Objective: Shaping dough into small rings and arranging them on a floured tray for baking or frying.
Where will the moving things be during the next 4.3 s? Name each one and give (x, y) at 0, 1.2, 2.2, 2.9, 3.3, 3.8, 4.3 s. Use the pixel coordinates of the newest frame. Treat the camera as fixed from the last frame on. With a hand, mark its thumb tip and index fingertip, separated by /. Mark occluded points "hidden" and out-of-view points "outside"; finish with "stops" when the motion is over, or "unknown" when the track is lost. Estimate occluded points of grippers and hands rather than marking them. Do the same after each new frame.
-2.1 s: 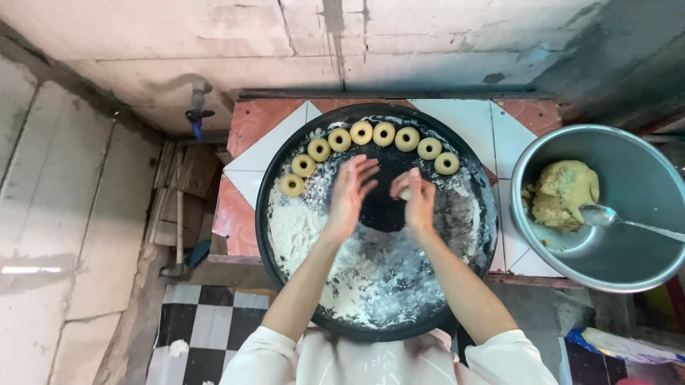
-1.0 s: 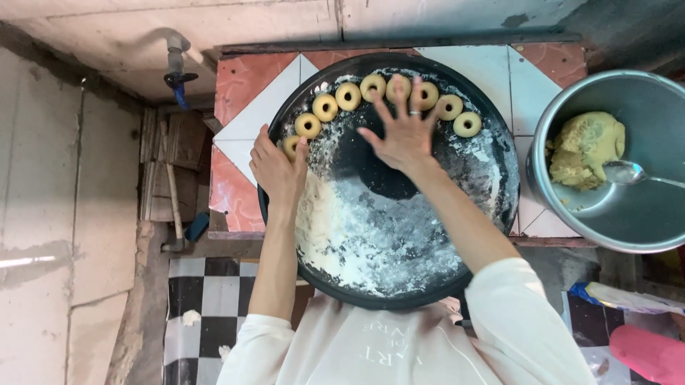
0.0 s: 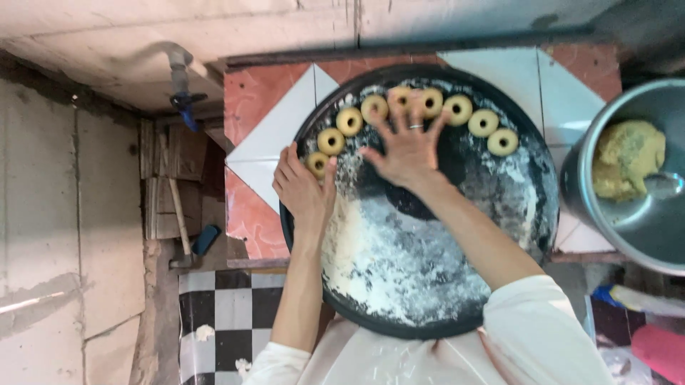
right hand: (361, 151)/(370, 113) (383, 135)/(392, 94) (354, 208)/(349, 163) (345, 191)/(346, 152) (411, 181)/(417, 133) (410, 122)/(423, 78) (357, 176)/(352, 142)

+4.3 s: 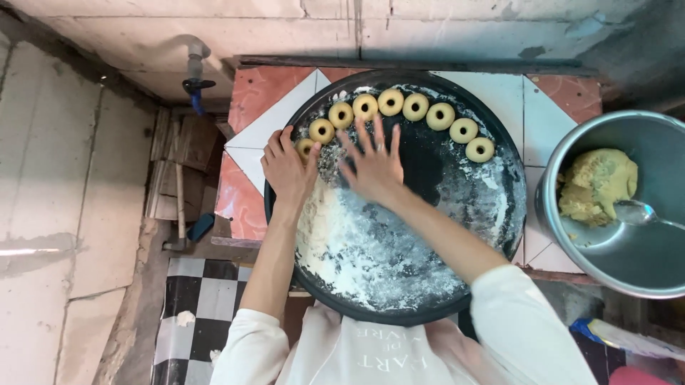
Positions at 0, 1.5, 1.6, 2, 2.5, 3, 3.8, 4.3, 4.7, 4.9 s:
small yellow dough ball: hidden (389, 178) (394, 179) (394, 179) (399, 177) (403, 176) hidden hidden hidden hidden
left hand: (320, 144)/(289, 128) (317, 140)/(289, 122) (318, 141)/(289, 123) (371, 158)/(344, 129) (457, 175)/(446, 132) (464, 233)/(482, 177) (458, 166)/(450, 123) (485, 201)/(473, 150) (421, 202)/(431, 158) (482, 201)/(474, 151)
right hand: (338, 163)/(338, 133) (376, 150)/(386, 105) (411, 156)/(419, 124) (514, 231)/(529, 212) (507, 223)/(526, 197) stops

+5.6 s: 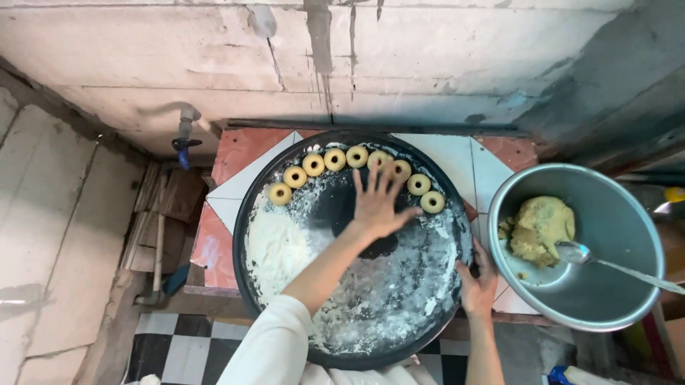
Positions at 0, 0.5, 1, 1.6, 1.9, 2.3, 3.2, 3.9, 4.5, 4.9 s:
left hand: (425, 208)/(409, 167) (427, 249)/(413, 199) (379, 247)/(396, 206) (392, 230)/(381, 192) (408, 204)/(389, 164) (415, 244)/(402, 194) (377, 195)/(370, 165) (361, 216)/(358, 187) (374, 210)/(361, 180) (395, 258)/(403, 234)
right hand: (458, 261)/(476, 238) (454, 257)/(471, 234) (455, 257)/(473, 233) (456, 261)/(470, 235) (454, 259)/(470, 235) (454, 259)/(472, 236) (456, 256)/(475, 235) (451, 267)/(470, 244) (453, 275)/(471, 248) (453, 274)/(470, 249)

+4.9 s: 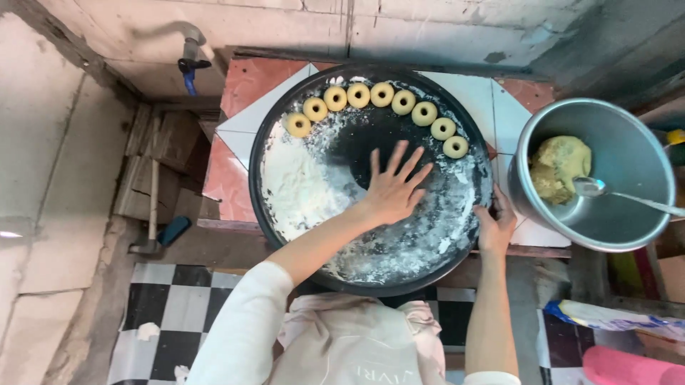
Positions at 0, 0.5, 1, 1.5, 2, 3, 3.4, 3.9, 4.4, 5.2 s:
left hand: (422, 188)/(432, 164) (396, 189)/(408, 155) (391, 152)/(380, 127) (405, 144)/(388, 112) (424, 146)/(415, 116) (444, 189)/(433, 155) (400, 145)/(378, 103) (444, 148)/(427, 107) (458, 183)/(450, 148) (442, 143)/(425, 106)

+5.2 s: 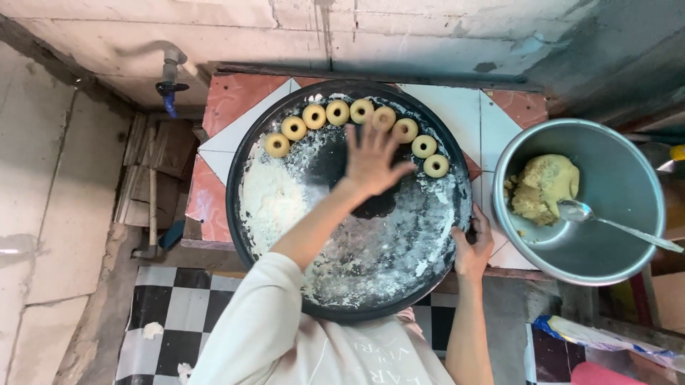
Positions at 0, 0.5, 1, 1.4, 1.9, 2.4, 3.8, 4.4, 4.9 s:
left hand: (418, 168)/(402, 128) (431, 208)/(424, 166) (378, 203)/(386, 172) (391, 162)/(376, 129) (432, 199)/(422, 160) (388, 214)/(403, 178) (412, 200)/(410, 171) (379, 207)/(384, 174) (383, 161)/(383, 133)

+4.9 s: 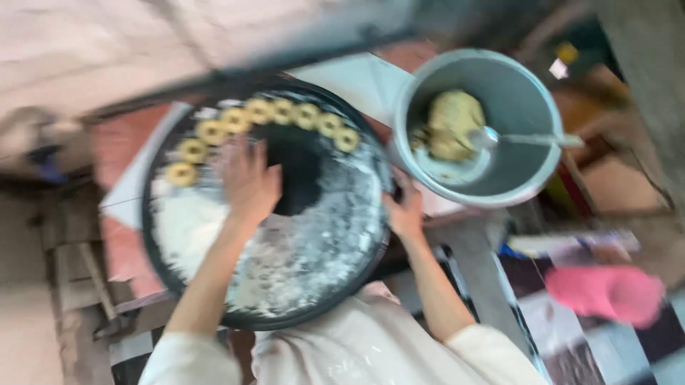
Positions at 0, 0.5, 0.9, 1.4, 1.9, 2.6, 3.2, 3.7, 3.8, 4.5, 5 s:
left hand: (278, 166)/(262, 141) (301, 170)/(283, 144) (288, 211)/(277, 175) (264, 191)/(245, 166) (275, 170)/(250, 148) (167, 234)/(129, 231) (176, 233)/(141, 224) (171, 236)/(129, 226) stops
right hand: (379, 192)/(389, 165) (366, 196)/(373, 165) (372, 194)/(375, 162) (370, 189)/(378, 160) (345, 201)/(341, 170) (272, 197)/(254, 170) (275, 203)/(253, 180) (253, 195)/(244, 163) (237, 227)/(229, 196) (200, 212)/(189, 181) (233, 222)/(207, 197)

